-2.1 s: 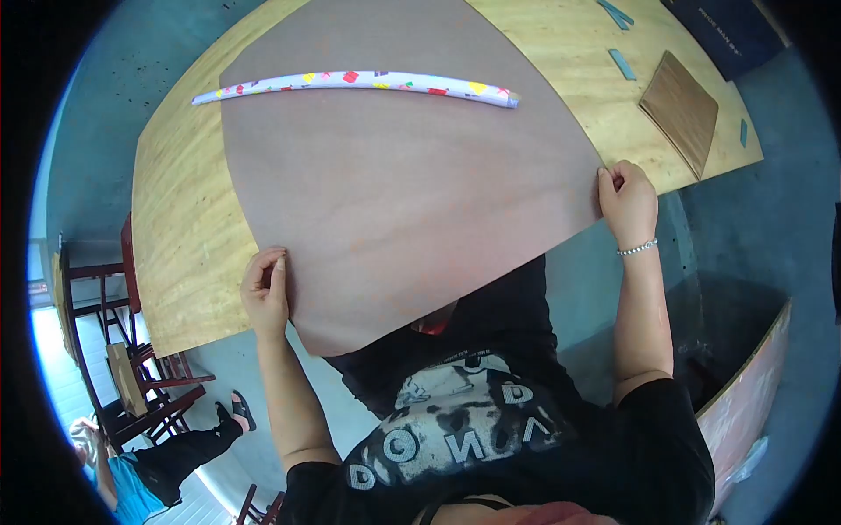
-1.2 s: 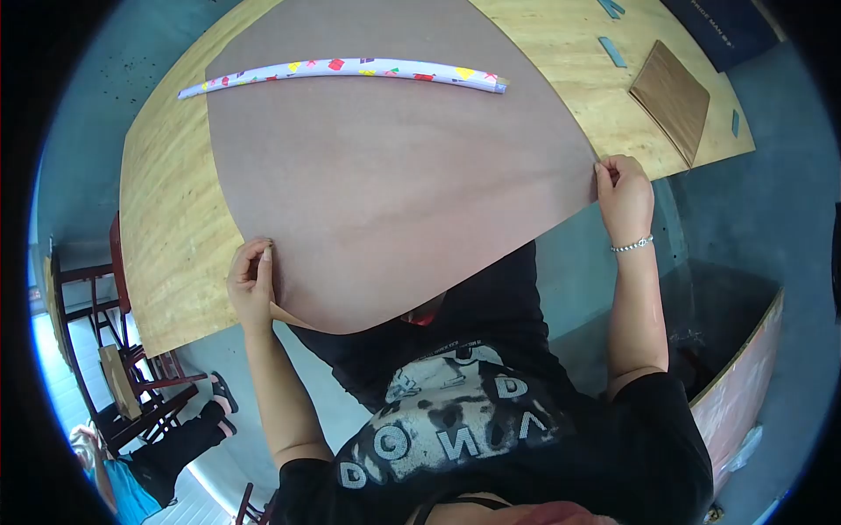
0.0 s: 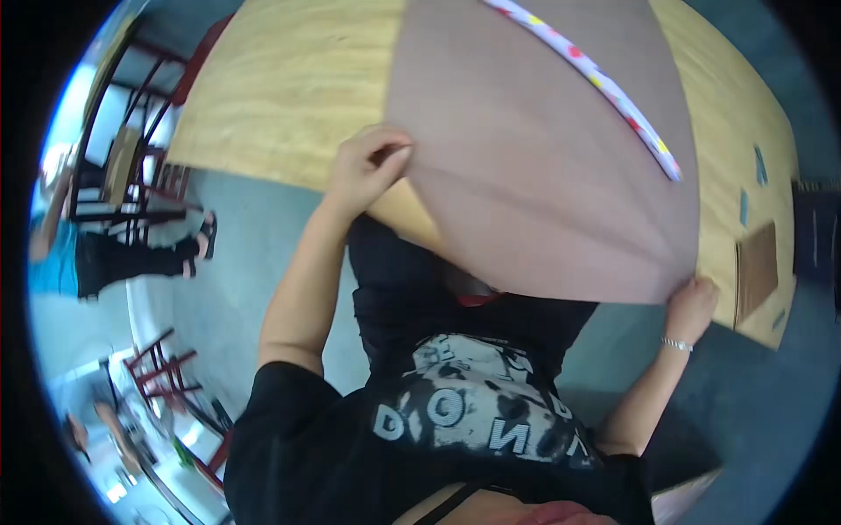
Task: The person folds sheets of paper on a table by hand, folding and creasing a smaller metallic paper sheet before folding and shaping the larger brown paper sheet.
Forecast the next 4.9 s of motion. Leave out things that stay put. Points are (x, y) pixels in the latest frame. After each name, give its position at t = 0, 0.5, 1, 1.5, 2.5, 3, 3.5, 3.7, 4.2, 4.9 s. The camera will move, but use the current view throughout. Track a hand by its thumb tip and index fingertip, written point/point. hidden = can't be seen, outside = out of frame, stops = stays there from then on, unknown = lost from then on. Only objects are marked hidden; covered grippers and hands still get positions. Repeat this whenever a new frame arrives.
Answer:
large brown paper with gold underside: (559, 129) (515, 130) (479, 112) (462, 111) (533, 62) (542, 60) (537, 60) (535, 56) (563, 61) (545, 97)
colorful patterned wrapping paper roll: (585, 66) (585, 66) (585, 66) (585, 66) outside (589, 20) stops
left hand: (404, 151)/(404, 146) (391, 194)/(394, 176) (378, 216)/(378, 196) (398, 167)/(404, 152) (418, 137)/(418, 116) (432, 126)/(428, 88) (432, 126)/(429, 88) (434, 124)/(430, 87) (458, 88)/(458, 53) (438, 125)/(433, 121)
right hand: (692, 283)/(695, 288) (610, 221)/(627, 197) (430, 82)/(433, 40) (424, 270)/(395, 207) (591, 52)/(596, 42) (649, 35)/(671, 43) (650, 24)/(666, 38) (651, 21)/(664, 34) (682, 30)/(692, 38) (559, 126)/(554, 97)

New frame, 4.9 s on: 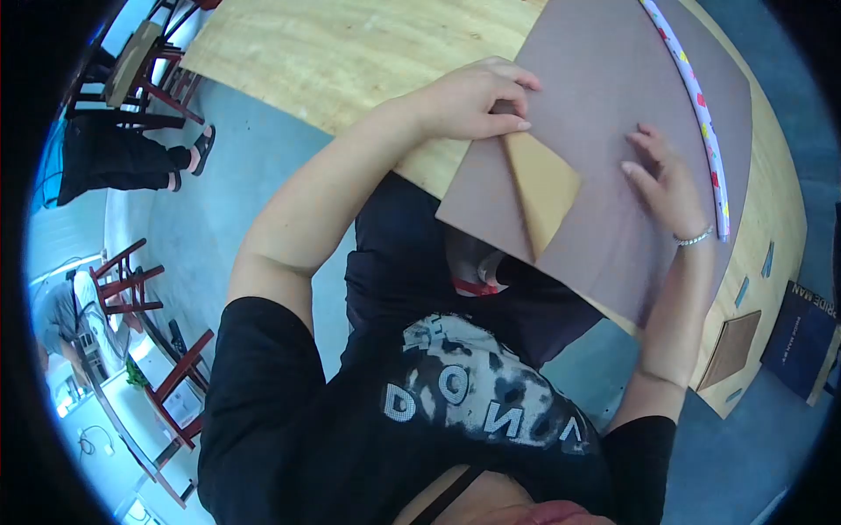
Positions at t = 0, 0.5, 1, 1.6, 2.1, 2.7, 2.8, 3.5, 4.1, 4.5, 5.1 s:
large brown paper with gold underside: (637, 142) (604, 166) (592, 158) (596, 157) (586, 147) (599, 150) (597, 151) (613, 146) (631, 143) stops
left hand: (519, 121)/(514, 113) (494, 162)/(495, 152) (504, 141)/(506, 136) (489, 144)/(503, 155) (482, 149)/(504, 156) (494, 158)/(498, 149) (494, 158)/(498, 148) (494, 160)/(502, 143) (496, 161)/(499, 149) stops
right hand: (630, 167)/(634, 137) (540, 207)/(538, 181) (485, 216)/(506, 195) (517, 202)/(521, 199) (534, 192)/(536, 193) (555, 194)/(554, 184) (549, 198)/(552, 182) (538, 200)/(549, 196) (532, 205)/(557, 212) (539, 205)/(574, 178) (549, 199)/(569, 174)

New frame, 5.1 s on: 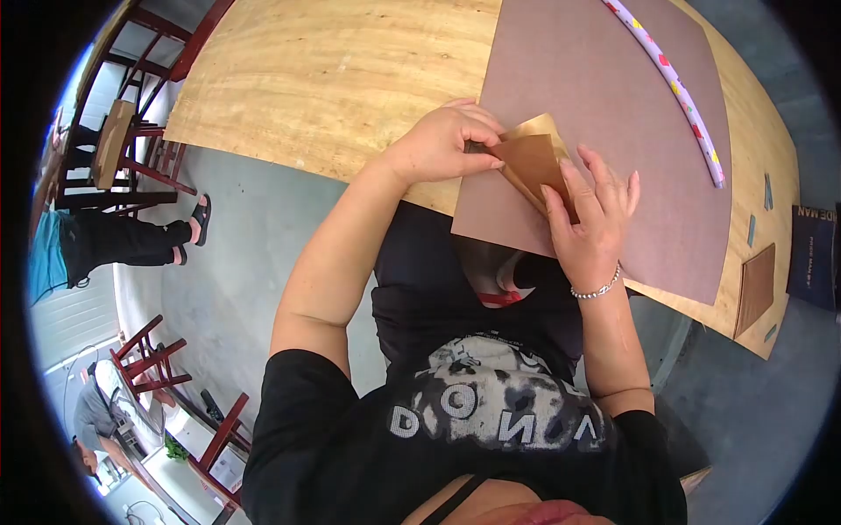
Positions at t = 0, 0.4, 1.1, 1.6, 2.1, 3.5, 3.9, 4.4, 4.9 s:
large brown paper with gold underside: (611, 115) (612, 119) (617, 121) (621, 126) (615, 110) (608, 98) (614, 98) (614, 99) (648, 136)
left hand: (499, 167)/(490, 154) (498, 165)/(486, 154) (493, 171)/(504, 132) (462, 169)/(507, 166) (474, 182)/(501, 171) (494, 187)/(495, 175) (492, 186)/(502, 175) (490, 187)/(505, 178) (480, 183)/(510, 171)
right hand: (551, 192)/(564, 164) (546, 193)/(558, 166) (550, 234)/(607, 166) (604, 263)/(613, 230) (594, 270)/(586, 230) (555, 261)/(556, 212) (616, 262)/(613, 232) (695, 287)/(702, 264) (712, 302)/(717, 287)

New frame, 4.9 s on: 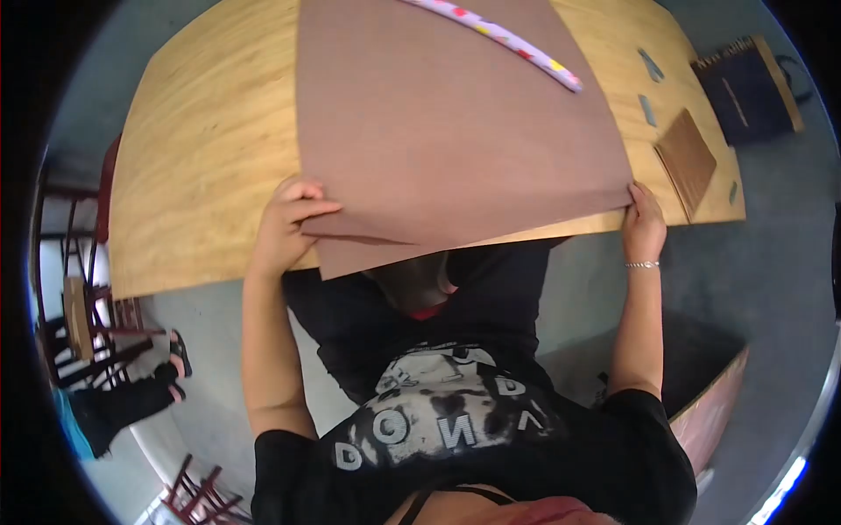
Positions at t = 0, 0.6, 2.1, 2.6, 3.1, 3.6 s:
large brown paper with gold underside: (453, 94) (460, 91) (427, 119) (432, 71) (419, 61) (399, 61)
colorful patterned wrapping paper roll: (463, 16) (463, 16) (463, 16) (437, 15) (430, 15) (308, 57)
left hand: (325, 228)/(337, 207) (325, 224)/(337, 207) (306, 233)/(316, 217) stops
right hand: (635, 202)/(631, 186) (632, 198)/(629, 183) (628, 215)/(622, 199) (549, 88)/(557, 67) (534, 78)/(542, 76) (277, 129)/(293, 83)

